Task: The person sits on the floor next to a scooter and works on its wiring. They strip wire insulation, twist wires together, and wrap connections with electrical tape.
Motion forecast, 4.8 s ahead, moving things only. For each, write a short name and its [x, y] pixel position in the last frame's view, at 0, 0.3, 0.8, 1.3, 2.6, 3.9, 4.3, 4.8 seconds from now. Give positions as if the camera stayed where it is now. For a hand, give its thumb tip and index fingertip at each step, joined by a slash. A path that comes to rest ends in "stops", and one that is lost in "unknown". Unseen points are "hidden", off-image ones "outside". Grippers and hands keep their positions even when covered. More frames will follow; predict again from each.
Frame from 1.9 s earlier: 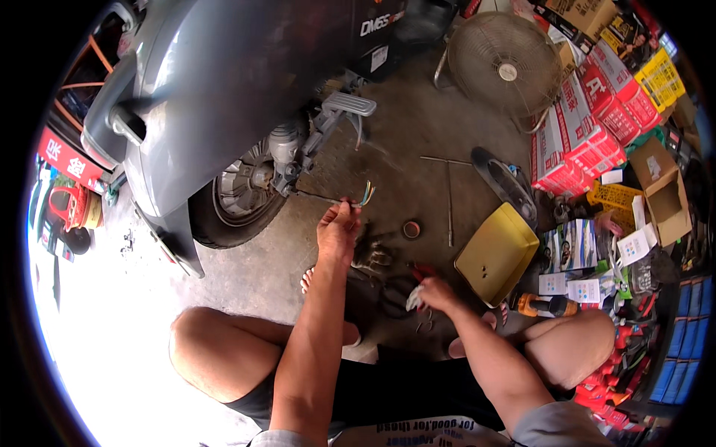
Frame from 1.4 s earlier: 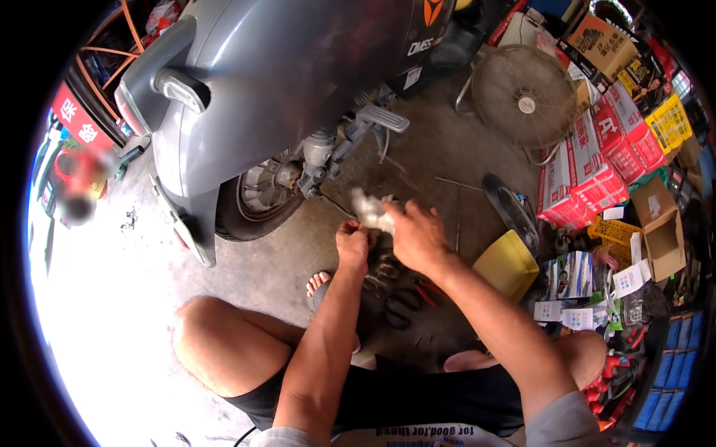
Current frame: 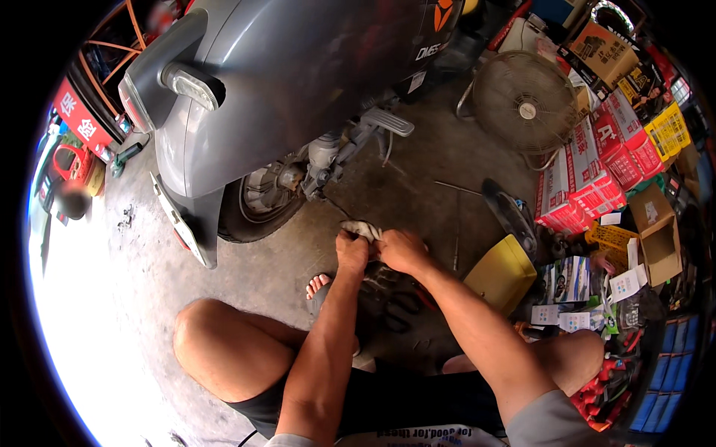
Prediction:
black motor cable with colored wire ends: [346, 216] [357, 223] [358, 225] [358, 223] [359, 225] [352, 215] stops
white work glove: [361, 230] [424, 269] [393, 322] stops
left hand: [363, 237]/[363, 228] [369, 224]/[366, 230] [383, 237]/[379, 235] [385, 243]/[382, 239] [380, 248]/[375, 247] [378, 226]/[378, 223] [244, 223]/[232, 240] [248, 234]/[237, 240]
right hand: [379, 244]/[389, 247] [421, 271]/[428, 279] [410, 242]/[409, 243] [395, 229]/[396, 230] [398, 232]/[398, 234] [400, 221]/[396, 224] [419, 232]/[412, 236] [408, 254]/[403, 257]

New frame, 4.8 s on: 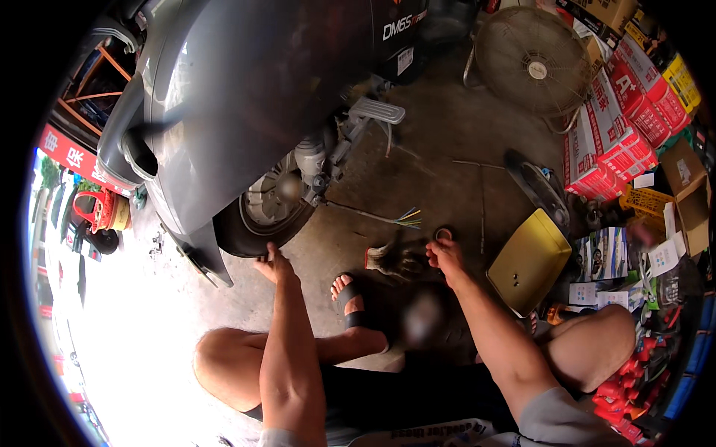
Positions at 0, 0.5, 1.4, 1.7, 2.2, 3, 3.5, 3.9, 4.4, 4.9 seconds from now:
white work glove: [422, 315] [422, 315] [412, 322] [419, 264] [413, 238] [405, 237] [421, 255] [418, 234] [382, 233] [449, 254]
left hand: [268, 242]/[260, 249] [267, 244]/[257, 244] [376, 217]/[378, 218] [385, 213]/[383, 217] [386, 214]/[382, 221] [384, 217]/[384, 224] [386, 217]/[384, 224] [382, 219]/[380, 229] [388, 220]/[385, 227] [389, 218]/[386, 228]
right hand: [431, 242]/[427, 246] [435, 247]/[432, 251] [414, 320]/[423, 310] [424, 261]/[424, 246] [424, 218]/[421, 216] [406, 218]/[402, 216] [436, 239]/[428, 234] [425, 216]/[419, 214] [399, 230]/[400, 225] [449, 237]/[452, 239]

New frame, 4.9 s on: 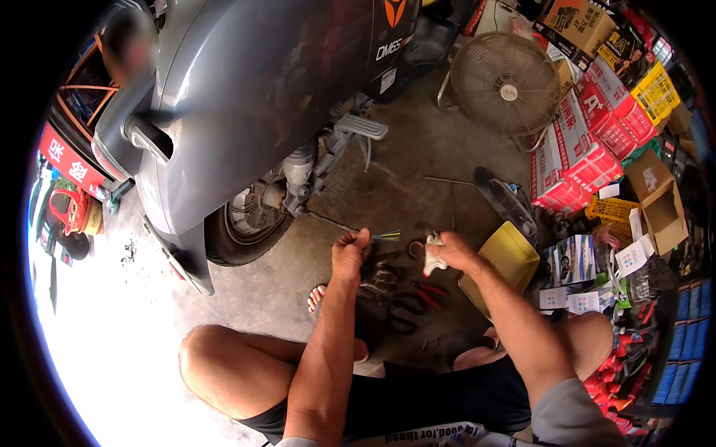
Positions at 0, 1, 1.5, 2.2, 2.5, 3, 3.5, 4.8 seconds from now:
black motor cable with colored wire ends: [350, 229] [349, 232] [348, 227] [362, 237] [361, 237] [382, 221] stops
white work glove: [433, 255] [420, 244] [423, 309] [414, 328] stops
large black-handled scissors: [404, 313] [404, 313] [404, 313] [404, 313] [404, 313] [395, 308] [412, 286] [455, 227]
left hand: [367, 229]/[363, 239] [364, 231]/[363, 237] [346, 233]/[356, 235] [366, 242]/[365, 243] [364, 249]/[366, 259] [355, 247]/[356, 252] [354, 175]/[351, 166] [373, 145]/[378, 153]
right hand: [424, 247]/[426, 250] [423, 219]/[417, 221] [405, 288]/[408, 295] [426, 297]/[426, 295] [430, 296]/[436, 285] [400, 314]/[403, 302] [415, 296]/[417, 285] [451, 234]/[433, 239]

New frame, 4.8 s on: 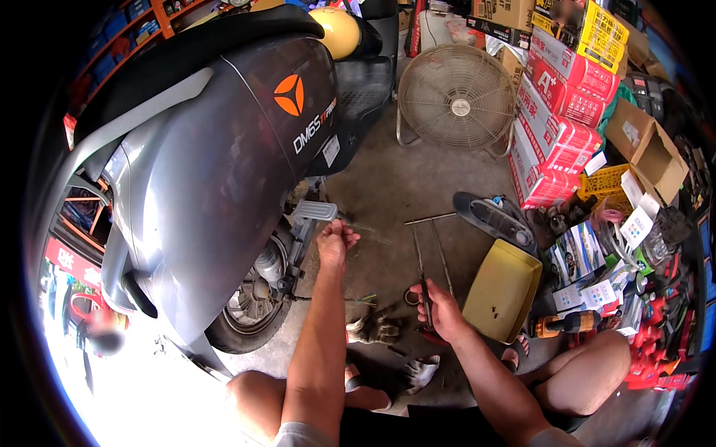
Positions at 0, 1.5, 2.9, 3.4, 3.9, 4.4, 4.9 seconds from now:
large black-handled scissors: [424, 282] [400, 264] [379, 254] [381, 250] [384, 249] stops
left hand: [337, 217]/[345, 223] [358, 228]/[358, 226] [356, 238]/[354, 232] [358, 237]/[356, 232] [360, 235]/[357, 230] [364, 229]/[359, 227] [364, 228]/[360, 226]
right hand: [430, 282]/[415, 291] [404, 286]/[416, 278] [384, 280]/[402, 266] [389, 277]/[404, 264] [393, 273]/[406, 262] [391, 270]/[407, 261] [397, 267]/[409, 262]

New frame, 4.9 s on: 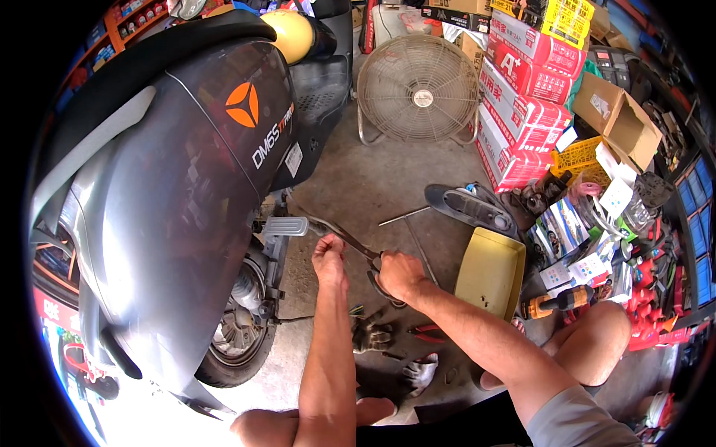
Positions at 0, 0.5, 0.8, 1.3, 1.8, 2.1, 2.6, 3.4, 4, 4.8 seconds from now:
right hand: [379, 273]/[391, 265] [380, 272]/[391, 264] [380, 272]/[390, 263] [380, 270]/[392, 258] [377, 266]/[388, 255] [378, 266]/[389, 258] [378, 266]/[388, 253] [379, 264]/[389, 257] [382, 265]/[391, 258] [378, 268]/[388, 249]

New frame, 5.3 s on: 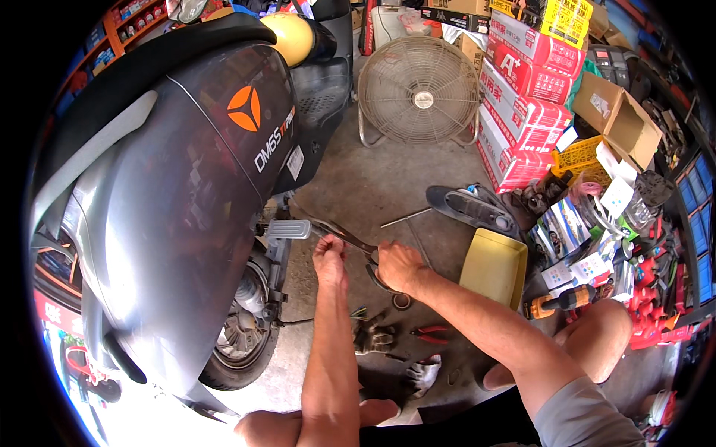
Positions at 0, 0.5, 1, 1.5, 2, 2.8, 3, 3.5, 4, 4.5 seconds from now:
large black-handled scissors: [367, 248] [368, 247] [368, 247] [368, 245] [368, 245] [366, 244] [366, 243] [367, 245] [400, 277] [401, 301]
right hand: [385, 264]/[389, 253] [386, 262]/[390, 253] [386, 261]/[390, 254] [384, 259]/[389, 249] [385, 259]/[390, 252] [379, 259]/[387, 250] [379, 259]/[387, 250] [380, 261]/[387, 250] [406, 293]/[417, 286] [405, 317]/[413, 309]

